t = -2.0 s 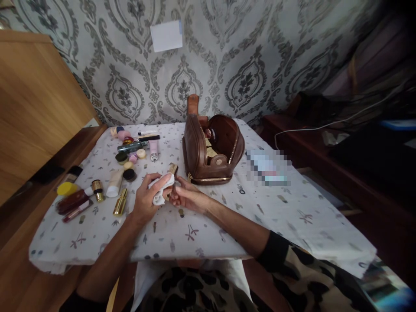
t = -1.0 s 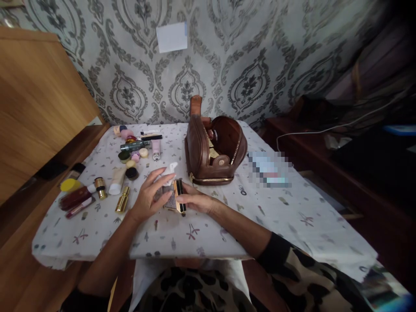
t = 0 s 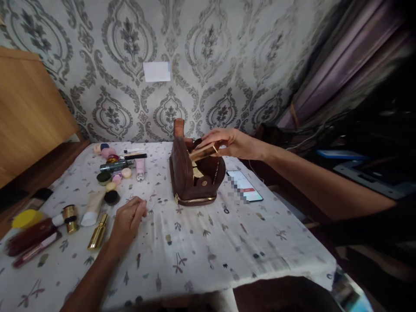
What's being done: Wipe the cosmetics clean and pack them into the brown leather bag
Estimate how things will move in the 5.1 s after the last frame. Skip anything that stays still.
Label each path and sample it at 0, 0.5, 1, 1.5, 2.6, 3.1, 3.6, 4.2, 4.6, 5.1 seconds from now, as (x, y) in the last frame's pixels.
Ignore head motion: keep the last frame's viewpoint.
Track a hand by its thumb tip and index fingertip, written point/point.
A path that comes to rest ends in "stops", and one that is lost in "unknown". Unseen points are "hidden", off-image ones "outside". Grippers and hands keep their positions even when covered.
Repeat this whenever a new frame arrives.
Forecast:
white wipe: (152, 204) (151, 209) (154, 208) (156, 209) (157, 211) (156, 211) (151, 206) (144, 200) (140, 196) (84, 191)
left hand: (144, 203)/(144, 219) (147, 204)/(145, 220) (150, 205)/(147, 220) (153, 206)/(148, 221) (155, 209)/(151, 222) (153, 209)/(148, 222) (152, 205)/(149, 216) (153, 207)/(148, 216) (136, 198)/(139, 202) (84, 200)/(92, 198)
right hand: (208, 156)/(200, 150) (208, 162)/(205, 168) unknown

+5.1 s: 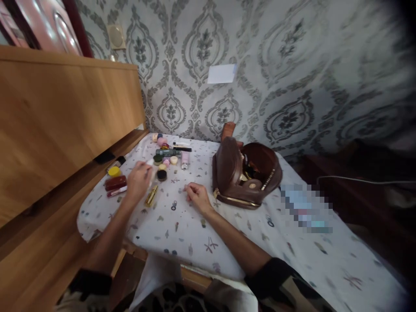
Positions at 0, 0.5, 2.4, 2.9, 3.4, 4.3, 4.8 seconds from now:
white wipe: (150, 163) hidden hidden (101, 181) hidden hidden hidden
dark red bottle with white cap: (116, 183) hidden hidden (115, 179) (138, 179) (177, 180) (177, 180)
left hand: (150, 169)/(153, 170) (134, 182)/(134, 176) unknown

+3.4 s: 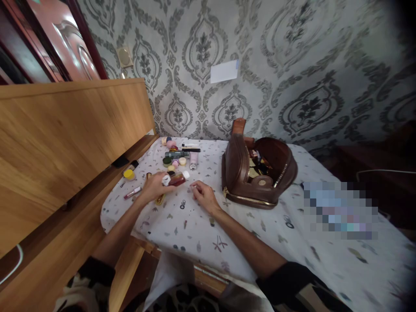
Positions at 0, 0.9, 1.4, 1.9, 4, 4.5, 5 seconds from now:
white wipe: hidden hidden hidden hidden (124, 165) (122, 167) (151, 168)
dark red bottle with white cap: (149, 180) (185, 180) stops
foundation bottle with black cap: (133, 166) (133, 166) (133, 166) (133, 166) hidden (133, 161) (151, 160)

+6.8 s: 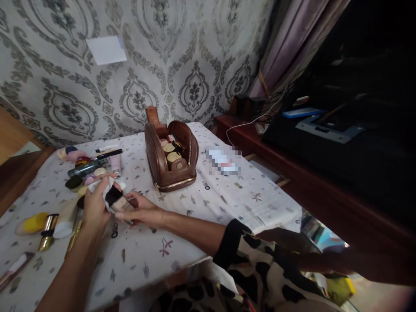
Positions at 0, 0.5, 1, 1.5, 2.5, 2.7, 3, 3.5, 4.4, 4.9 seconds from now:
white wipe: (105, 186) (107, 195) (123, 195) (125, 192) (122, 198) (123, 200) (121, 200) (116, 200) (117, 209) (123, 206)
foundation bottle with black cap: (119, 203) (115, 202) (131, 188) (132, 181) (136, 178) (138, 182) (138, 181) (131, 190) (131, 184) (135, 186)
left hand: (111, 177)/(112, 176) (108, 177)/(117, 176) (119, 176)/(132, 178) (126, 179)/(132, 173) (138, 192)/(138, 185) (136, 198)/(134, 185) (134, 196)/(131, 191) (127, 181)/(130, 191) (133, 211)/(131, 205) (130, 207)/(133, 206)
right hand: (113, 217)/(121, 203) (114, 218)/(120, 205) (125, 195)/(130, 191) (126, 195)/(128, 184) (134, 185)/(138, 179) (133, 183)/(135, 183) (133, 184)/(134, 184) (128, 190)/(130, 185) (130, 187)/(133, 182) (134, 179)/(137, 180)

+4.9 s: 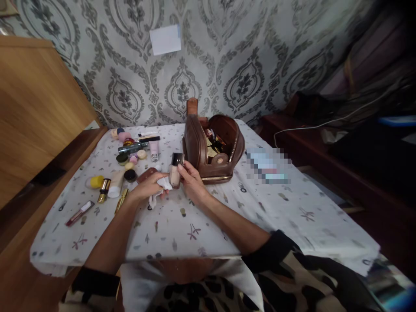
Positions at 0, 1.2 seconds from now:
white wipe: (161, 186) (150, 166)
foundation bottle with black cap: (176, 171) (168, 174)
left hand: (167, 189)/(170, 189) (162, 161)/(159, 167)
right hand: (178, 164)/(177, 166) (167, 177)/(168, 179)

